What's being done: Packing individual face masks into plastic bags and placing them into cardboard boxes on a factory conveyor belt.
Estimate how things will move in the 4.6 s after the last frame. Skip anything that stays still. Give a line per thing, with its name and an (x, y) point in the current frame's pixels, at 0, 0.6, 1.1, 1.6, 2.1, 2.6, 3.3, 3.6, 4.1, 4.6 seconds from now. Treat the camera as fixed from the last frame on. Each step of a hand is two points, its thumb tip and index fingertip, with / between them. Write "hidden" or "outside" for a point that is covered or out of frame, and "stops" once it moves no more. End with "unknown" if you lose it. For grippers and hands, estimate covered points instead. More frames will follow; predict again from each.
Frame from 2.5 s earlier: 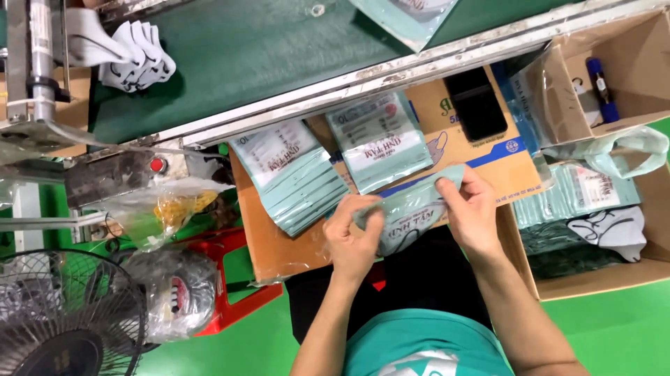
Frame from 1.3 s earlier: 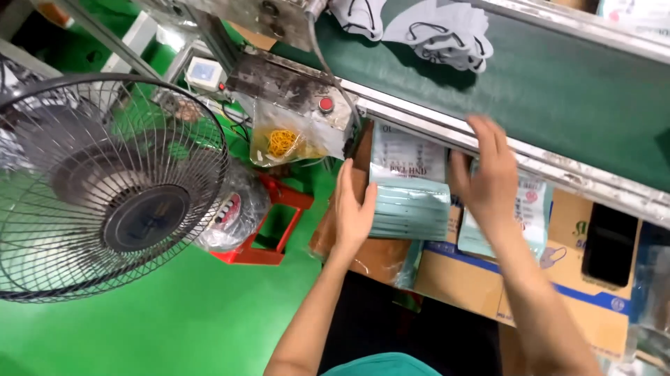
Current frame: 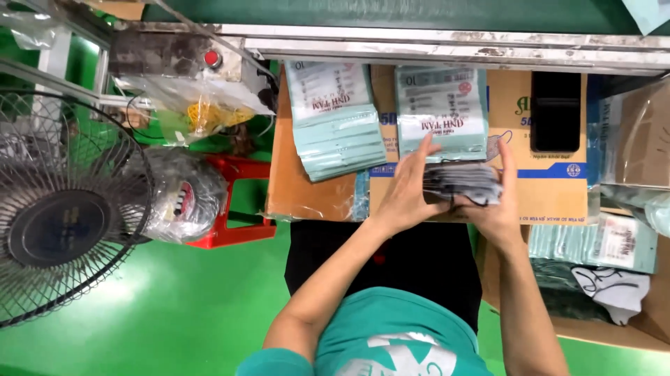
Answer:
stack of grey face masks: (461, 183) (540, 168) (470, 189) (459, 170) (450, 134) (458, 168) (470, 225) (467, 222) hidden hidden
teal plastic mask bag: (442, 113) (442, 113) (435, 135) (439, 121) (443, 124) (471, 179) (467, 201) (465, 201) hidden hidden
left hand: (454, 203)/(434, 134) (442, 156)/(448, 147) (447, 162)/(452, 154) (433, 170)/(427, 153) (456, 198)/(455, 189) (461, 189)/(467, 174) (435, 180)/(432, 183) (448, 185)/(442, 187) (411, 167)/(411, 150) (354, 132)/(334, 94)
right hand: (446, 197)/(495, 138) (559, 169)/(552, 163) (476, 175)/(481, 168) (476, 163)/(486, 152) (477, 171)/(471, 164) (498, 185)/(512, 175) (507, 177)/(507, 182) (481, 184)/(481, 171) (473, 54)/(484, 17) outside

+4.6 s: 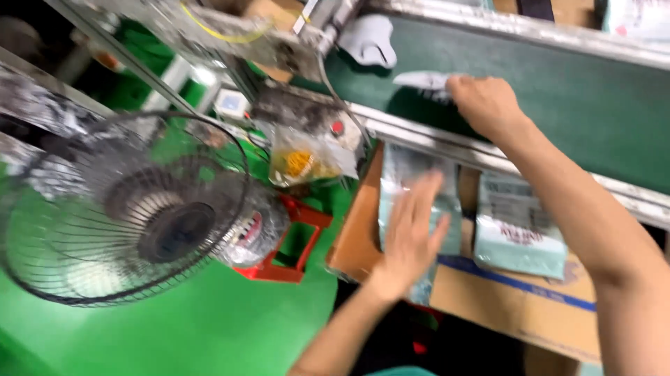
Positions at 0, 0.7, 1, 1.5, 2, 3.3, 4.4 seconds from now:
stack of grey face masks: (427, 84) (555, 301) (571, 307) (623, 323) (584, 305) (548, 250) (610, 366)
teal plastic mask bag: (518, 225) (518, 225) (518, 225) (518, 225) (522, 222) (524, 237) (545, 322)
left hand: (447, 221)/(442, 185) (516, 320)/(509, 247) (508, 300)/(512, 243) (528, 280)/(535, 263) (528, 267)/(536, 262) (527, 335)/(512, 335) (519, 293)/(519, 290)
right hand: (465, 105)/(457, 93) (505, 307)/(569, 260) (507, 311)/(583, 266) (610, 310)/(616, 298) (557, 274)/(563, 262) (538, 293)/(535, 293) (580, 311)/(580, 316)

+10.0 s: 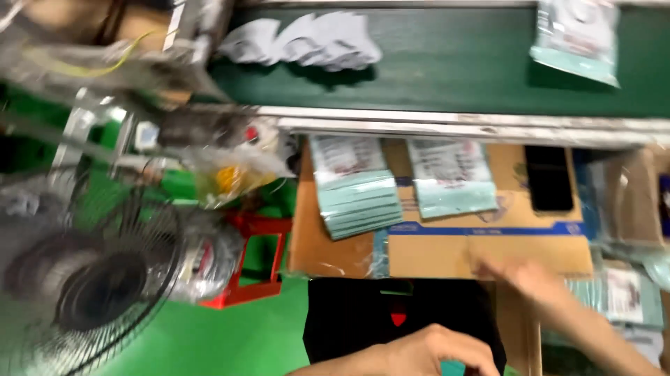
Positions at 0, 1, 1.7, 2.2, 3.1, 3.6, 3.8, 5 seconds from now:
stack of grey face masks: (327, 43) (376, 175) (434, 211) (450, 229) (445, 232) (489, 203) (453, 211) (413, 217)
teal plastic mask bag: (451, 178) (451, 178) (451, 178) (451, 178) (451, 178) (417, 169) (414, 174) (390, 187)
left hand: outside (364, 193)/(358, 169) (412, 236)/(403, 211) (431, 244)/(428, 212) (440, 252)/(422, 207) (429, 207)/(429, 200) (428, 216)/(429, 211) (410, 235)/(405, 229)
right hand: (488, 275)/(470, 262) (403, 197)/(379, 158) (449, 256)/(483, 183) (449, 266)/(460, 203) (460, 251)/(462, 214) (510, 201)/(503, 196) (469, 206)/(470, 194) (438, 243)/(433, 235)

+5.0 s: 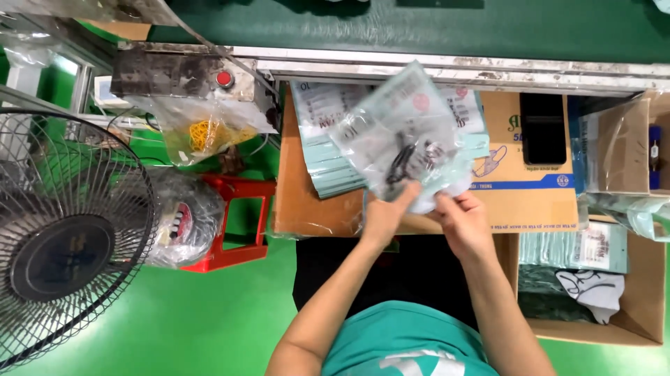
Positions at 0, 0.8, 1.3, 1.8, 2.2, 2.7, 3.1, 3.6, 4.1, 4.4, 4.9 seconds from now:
stack of grey face masks: (424, 169) (442, 213) (440, 237) (429, 240) hidden hidden hidden hidden hidden hidden hidden
teal plastic mask bag: (403, 134) (476, 192) (474, 217) (445, 215) hidden hidden hidden hidden hidden hidden hidden
stack of grey face masks: hidden hidden hidden hidden hidden outside outside outside outside outside (332, 52)
left hand: (417, 188)/(411, 181) (417, 202)/(421, 191) (416, 206)/(417, 205) (417, 205)/(414, 203) (302, 163)/(283, 144) (310, 129)/(297, 113) (308, 126)/(293, 109) (337, 205)/(330, 182) (377, 232)/(380, 228) (380, 227)/(384, 221) (369, 144)/(338, 94)
right hand: (442, 200)/(439, 192) (500, 196)/(520, 175) (474, 202)/(474, 202) (439, 225)/(438, 213) (526, 133)/(512, 132) (370, 133)/(372, 120) (380, 133)/(386, 122) (383, 180)/(386, 157) (359, 129)/(352, 113) (317, 52)/(292, 5) (372, 54)/(363, 45)

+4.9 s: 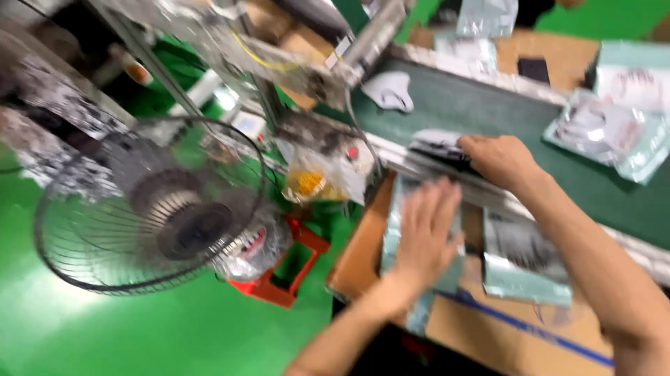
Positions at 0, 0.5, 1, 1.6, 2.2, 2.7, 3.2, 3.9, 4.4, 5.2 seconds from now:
stack of grey face masks: (442, 146) (534, 310) (530, 310) (551, 304) (529, 343) (528, 318) (562, 277) (503, 324) (467, 351) (489, 359)
teal plastic mask bag: (523, 259) (523, 259) (523, 259) (497, 237) (553, 292) (524, 263) (542, 268) (500, 336) (464, 326) (492, 330)
left hand: (462, 238)/(454, 190) (506, 325)/(513, 265) (504, 327)/(510, 267) (498, 281)/(519, 269) (529, 298)/(530, 294) (496, 300)/(487, 281) (524, 325)/(523, 315) (461, 308)/(465, 299) (407, 267)/(407, 263) (432, 278)/(435, 274)
right hand: (475, 157)/(468, 147) (526, 334)/(557, 281) (501, 326)/(561, 289) (560, 310)/(561, 301) (522, 332)/(535, 329) (540, 324)/(568, 312) (545, 323)/(536, 311) (531, 365)/(543, 362) (567, 355)/(569, 355) (533, 361)/(527, 342)

